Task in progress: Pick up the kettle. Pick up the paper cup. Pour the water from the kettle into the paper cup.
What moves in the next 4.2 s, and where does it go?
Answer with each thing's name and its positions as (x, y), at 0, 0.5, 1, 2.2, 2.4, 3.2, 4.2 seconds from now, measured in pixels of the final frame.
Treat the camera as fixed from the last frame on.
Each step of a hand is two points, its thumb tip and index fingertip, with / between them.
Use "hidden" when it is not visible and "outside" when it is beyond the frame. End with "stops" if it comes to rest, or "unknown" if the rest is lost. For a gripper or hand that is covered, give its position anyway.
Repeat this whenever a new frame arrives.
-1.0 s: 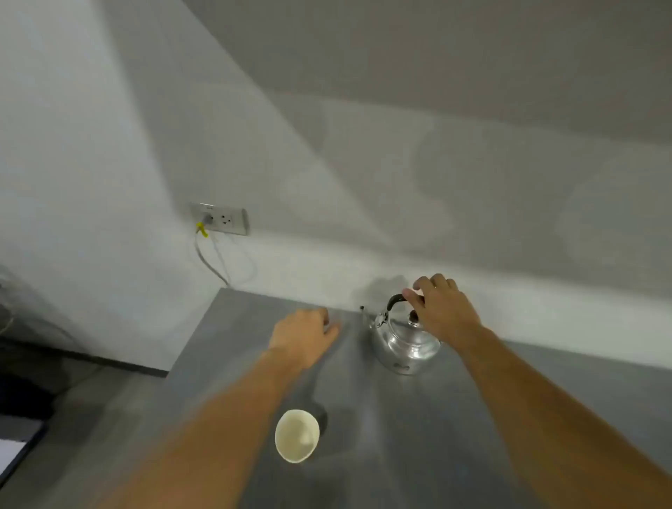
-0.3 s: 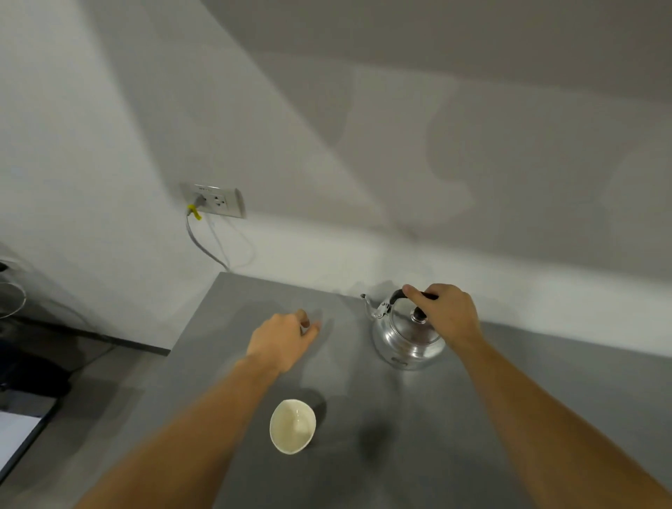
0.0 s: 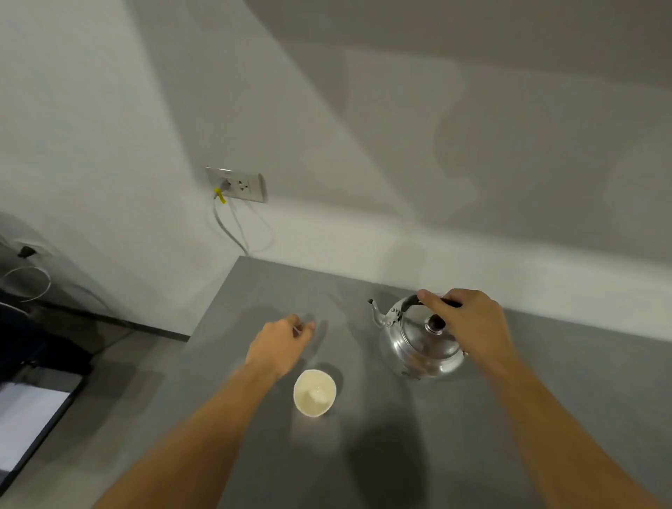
silver metal kettle with black handle: (425, 341) (410, 425) (393, 425) (400, 400) (403, 398) (407, 394) (410, 390)
left hand: (311, 322)/(303, 333) (288, 406)/(288, 396) (326, 435)/(318, 381) (331, 423)/(322, 382) stops
right hand: (423, 290)/(447, 322) (386, 354)/(418, 378) (342, 362)/(386, 387) (326, 358)/(352, 365) (326, 359)/(350, 366) (323, 358)/(346, 364) (322, 357)/(342, 360)

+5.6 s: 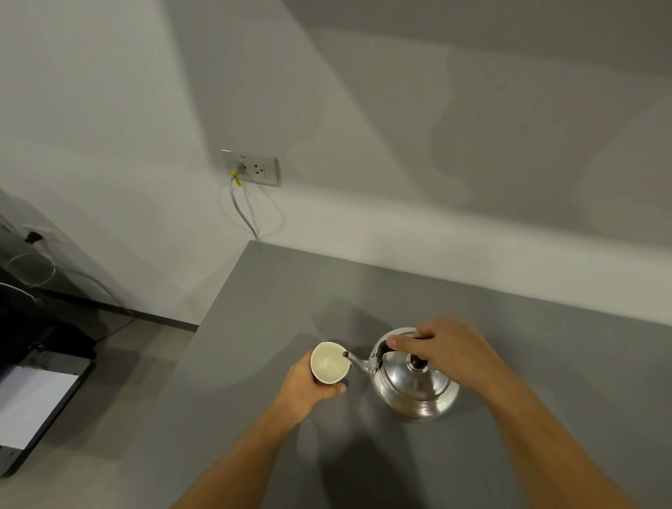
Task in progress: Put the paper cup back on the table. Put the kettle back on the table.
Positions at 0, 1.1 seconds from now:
silver metal kettle with black handle: (415, 377) (444, 349)
left hand: (344, 394)/(333, 357) (327, 315)/(328, 311)
right hand: (389, 337)/(426, 361) (468, 279)/(474, 326)

